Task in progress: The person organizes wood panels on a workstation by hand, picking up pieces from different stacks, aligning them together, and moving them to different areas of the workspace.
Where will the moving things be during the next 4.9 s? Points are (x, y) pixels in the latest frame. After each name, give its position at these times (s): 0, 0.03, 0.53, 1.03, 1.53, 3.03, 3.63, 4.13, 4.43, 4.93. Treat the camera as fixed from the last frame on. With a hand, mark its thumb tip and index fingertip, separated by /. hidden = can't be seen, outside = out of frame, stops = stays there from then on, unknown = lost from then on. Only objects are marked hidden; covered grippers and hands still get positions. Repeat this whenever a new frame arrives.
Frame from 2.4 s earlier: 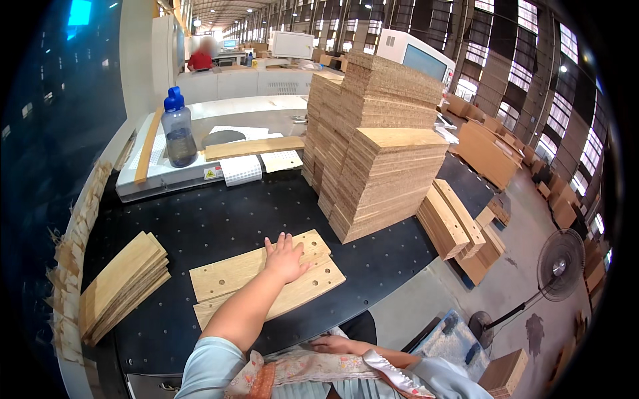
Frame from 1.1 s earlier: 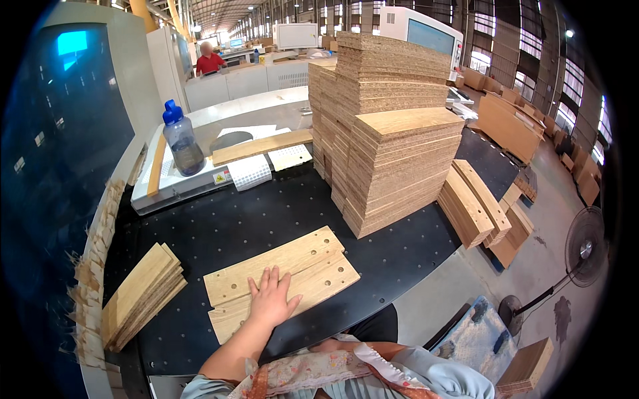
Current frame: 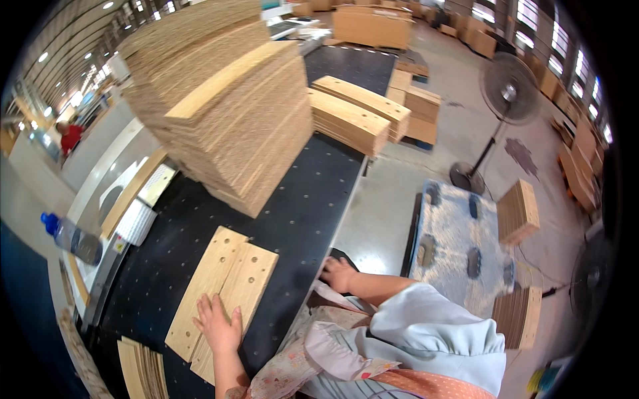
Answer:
drilled wood panel bundle: hidden hidden hidden hidden hidden (96, 282) (96, 282) (130, 247) (146, 256) (174, 282)
left hand: (238, 311)/(216, 297) (237, 311)/(215, 297) (239, 311)/(216, 297) (247, 307)/(222, 294) (248, 306)/(224, 294) (252, 306)/(227, 292) (157, 290)/(139, 292) (128, 287)/(123, 293) (145, 296)/(139, 304) (179, 321)/(162, 324)

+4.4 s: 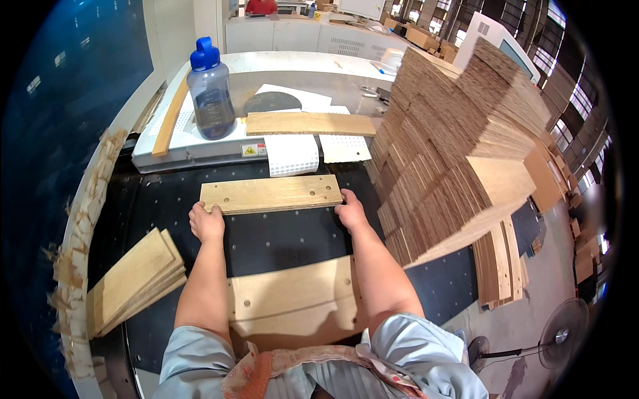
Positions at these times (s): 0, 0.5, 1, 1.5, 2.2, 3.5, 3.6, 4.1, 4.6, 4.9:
drilled wood panel bundle: (272, 194) (284, 250) (282, 253) (285, 248) stops
pair of plain wood panels: (130, 275) (130, 275) (139, 265) (151, 268) (189, 206) (174, 177) stops
left hand: (217, 205)/(202, 203) (236, 268)/(212, 249) (138, 301)/(118, 253) (147, 301)/(137, 255) (186, 227)/(198, 191) (171, 167)/(169, 174) (168, 166)/(168, 172) (157, 170)/(159, 174) (159, 170)/(162, 175) (157, 166)/(161, 170)
right hand: (337, 206)/(341, 190) (350, 237)/(363, 225) (322, 262)/(329, 232) (304, 274)/(307, 254) (308, 283)/(310, 265) stops

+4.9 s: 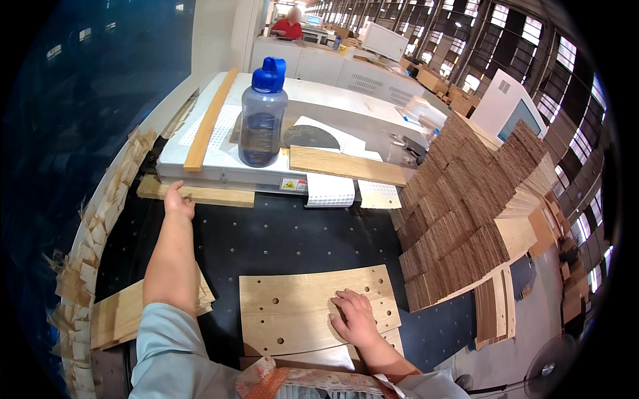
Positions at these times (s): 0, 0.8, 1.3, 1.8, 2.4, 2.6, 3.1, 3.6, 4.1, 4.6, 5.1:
drilled wood panel bundle: (316, 287) (316, 287) (316, 287) (316, 287) (316, 287) (316, 287) (316, 287) (316, 287) (309, 276) (316, 311) (326, 313)
pair of plain wood panels: (196, 194) (198, 194) (197, 194) (197, 192) (197, 192) (188, 190) (165, 191) stops
left hand: (182, 179)/(182, 183) (188, 179)/(190, 186) (187, 176)/(189, 184) (185, 176)/(188, 185) (185, 177)/(188, 185) (185, 178)/(185, 181) (165, 247)/(154, 240) (171, 265)/(170, 247) (232, 282)/(220, 260) (231, 317)/(216, 293) (220, 322)/(209, 297)
right hand: (333, 317)/(336, 300) (336, 314)/(339, 299) (336, 315)/(338, 300) (335, 315)/(338, 300) (333, 313)/(335, 299) (326, 309)/(328, 293) (324, 309)/(327, 293) (372, 308)/(378, 290) (374, 281)/(377, 265) (388, 305)/(390, 292) (398, 307)/(398, 293)

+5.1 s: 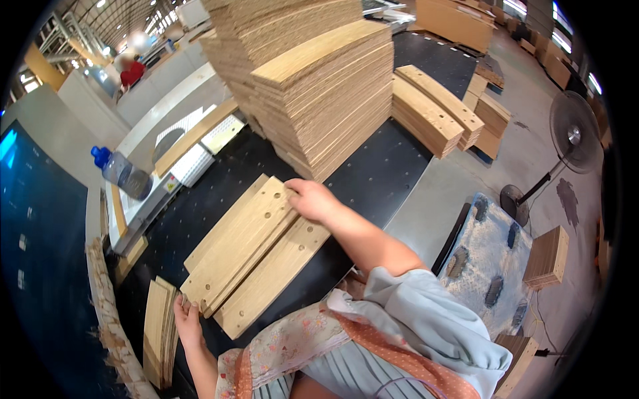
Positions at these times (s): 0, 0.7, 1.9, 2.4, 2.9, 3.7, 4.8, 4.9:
drilled wood panel bundle: (240, 245) (251, 257) (206, 202) (212, 210) (210, 211) (211, 212) (209, 210) (211, 217)
drilled wood panel: (247, 255) (259, 265) hidden hidden hidden (214, 212) (213, 213) (213, 219)
drilled wood panel: (272, 275) (270, 277) hidden hidden hidden (216, 219) (214, 221) (216, 226)
left hand: (193, 303)/(182, 293) (218, 328)/(205, 314) (182, 250)/(165, 246) (188, 262)/(171, 246) (212, 243)/(191, 219) (210, 248)/(191, 219) (198, 249)/(201, 238) (200, 252)/(203, 241)
right hand: (292, 197)/(288, 185) (299, 224)/(305, 215) (248, 170)/(253, 152) (250, 176)/(250, 150) (233, 204)/(212, 194) (235, 203)/(231, 203) (236, 205)/(234, 203) (237, 209)/(235, 207)

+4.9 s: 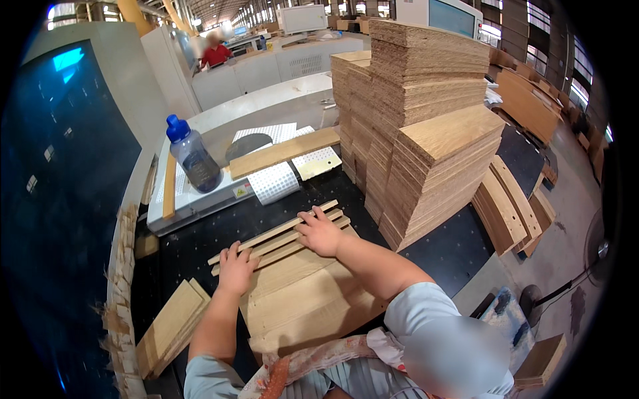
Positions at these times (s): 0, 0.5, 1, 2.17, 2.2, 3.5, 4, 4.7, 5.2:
drilled wood panel bundle: (277, 238) (274, 236) (273, 232) (272, 233) (272, 235) (267, 228) (242, 206) (251, 217) (209, 221)
left hand: (250, 268)/(258, 259) (248, 267)/(255, 258) (248, 270)/(253, 256) (245, 272)/(251, 256) (245, 274)/(250, 256) (252, 266)/(236, 243) (266, 240)/(236, 218) (220, 234)/(217, 218) (242, 234)/(237, 225)
right hand: (307, 242)/(305, 239) (301, 238)/(298, 236) (314, 235)/(298, 236) (313, 237)/(305, 237) (315, 238)/(305, 237) (297, 214)/(284, 183) (273, 236)/(277, 201) (257, 263)/(252, 235) (236, 261)/(235, 231)

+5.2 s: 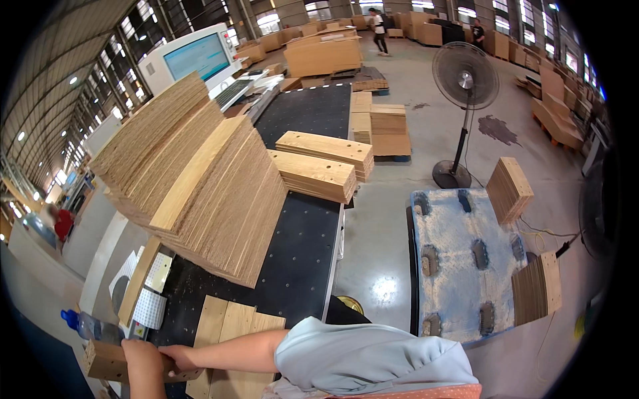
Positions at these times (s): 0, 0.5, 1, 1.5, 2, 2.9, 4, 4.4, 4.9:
drilled wood panel bundle: (135, 362) (139, 348) (164, 363) (219, 357) (159, 332) (151, 333) (201, 226) (319, 144) (310, 158)
left hand: (155, 356)/(148, 352) (163, 341)/(156, 338) (158, 375)/(147, 367) (231, 379)/(215, 377) (194, 363)/(180, 364) (193, 347)/(184, 349) (271, 280)/(245, 262) (253, 319)/(233, 310) (267, 348)/(245, 336)
right hand: (175, 375)/(157, 357) (183, 360)/(170, 342) (192, 353)/(173, 338) (234, 337)/(220, 339) (183, 343)/(171, 312) (229, 359)/(207, 320) (291, 288)/(295, 228) (360, 201)/(368, 157) (336, 180)/(333, 154)

